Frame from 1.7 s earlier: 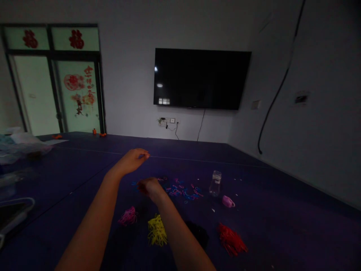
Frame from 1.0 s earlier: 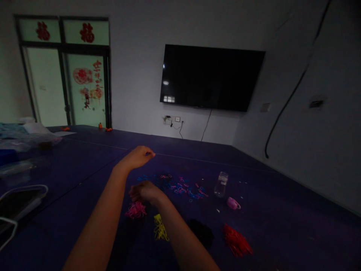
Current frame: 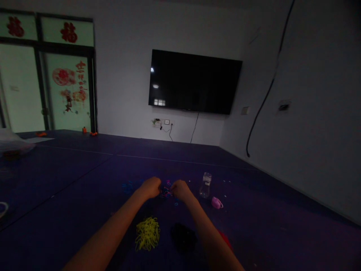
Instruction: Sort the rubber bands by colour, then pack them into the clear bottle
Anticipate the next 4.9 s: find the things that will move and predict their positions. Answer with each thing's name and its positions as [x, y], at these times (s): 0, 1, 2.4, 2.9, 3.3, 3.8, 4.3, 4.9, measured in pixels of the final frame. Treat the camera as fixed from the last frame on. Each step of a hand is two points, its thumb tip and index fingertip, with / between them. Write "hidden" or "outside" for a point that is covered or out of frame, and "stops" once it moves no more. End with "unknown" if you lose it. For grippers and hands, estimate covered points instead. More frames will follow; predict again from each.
left hand: [158, 191]/[159, 191] [151, 186]/[152, 188] [149, 191]/[152, 196] [148, 194]/[153, 200] unknown

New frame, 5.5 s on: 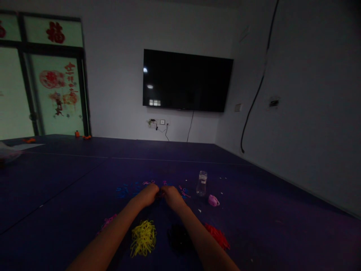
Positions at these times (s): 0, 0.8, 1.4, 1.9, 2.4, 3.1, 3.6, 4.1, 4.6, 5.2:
left hand: [156, 196]/[157, 199] [156, 199]/[159, 202] [155, 198]/[160, 198] [157, 196]/[162, 194] [159, 195]/[164, 195] [160, 186]/[161, 187] unknown
right hand: [165, 196]/[158, 195] [168, 197]/[160, 193] [168, 194]/[161, 190] [166, 196]/[161, 192] [167, 194]/[160, 192] [165, 188]/[160, 185] [162, 182]/[160, 181] [168, 183]/[165, 182] [168, 193]/[167, 193] [169, 192]/[169, 193]

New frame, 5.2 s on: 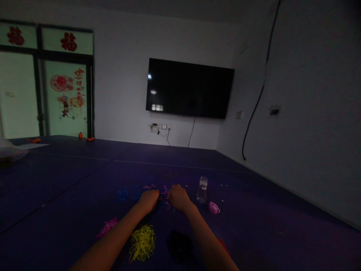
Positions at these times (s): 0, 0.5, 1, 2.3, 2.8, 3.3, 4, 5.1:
small bunch of pink rubber bands: hidden hidden hidden [151, 194] hidden hidden hidden [158, 197]
left hand: [156, 198]/[159, 198] [157, 199]/[158, 203] [157, 199]/[160, 202] [156, 185]/[155, 188] [161, 188]/[156, 193] [162, 190]/[158, 195] [158, 185]/[158, 192] [161, 188]/[161, 187]
right hand: [169, 197]/[169, 198] [168, 211]/[169, 204] [168, 200]/[168, 199] [166, 200]/[164, 201] [166, 195]/[164, 196] [166, 198]/[165, 198] [167, 201]/[166, 202] [163, 190]/[158, 192]

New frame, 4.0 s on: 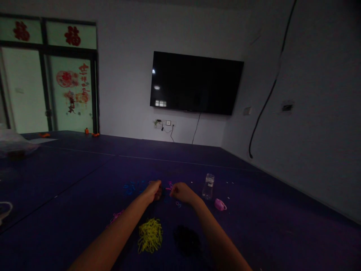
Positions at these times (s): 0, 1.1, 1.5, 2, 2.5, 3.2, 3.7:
small bunch of pink rubber bands: hidden [164, 192] [149, 204] [116, 229] stops
left hand: [164, 180]/[163, 187] [166, 183]/[166, 182] [145, 167]/[141, 177] [122, 191]/[128, 201] [122, 202]/[129, 213] [133, 229]/[131, 228] [125, 202]/[129, 207]
right hand: [172, 196]/[171, 197] [169, 185]/[164, 187] [182, 186]/[178, 189] [193, 221]/[189, 222] [193, 225]/[188, 225] [192, 227]/[187, 227] [198, 221]/[192, 220]

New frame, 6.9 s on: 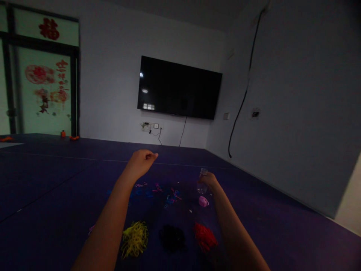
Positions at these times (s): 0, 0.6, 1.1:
left hand: [158, 154]/[156, 163] [158, 167]/[154, 175] [158, 164]/[154, 173]

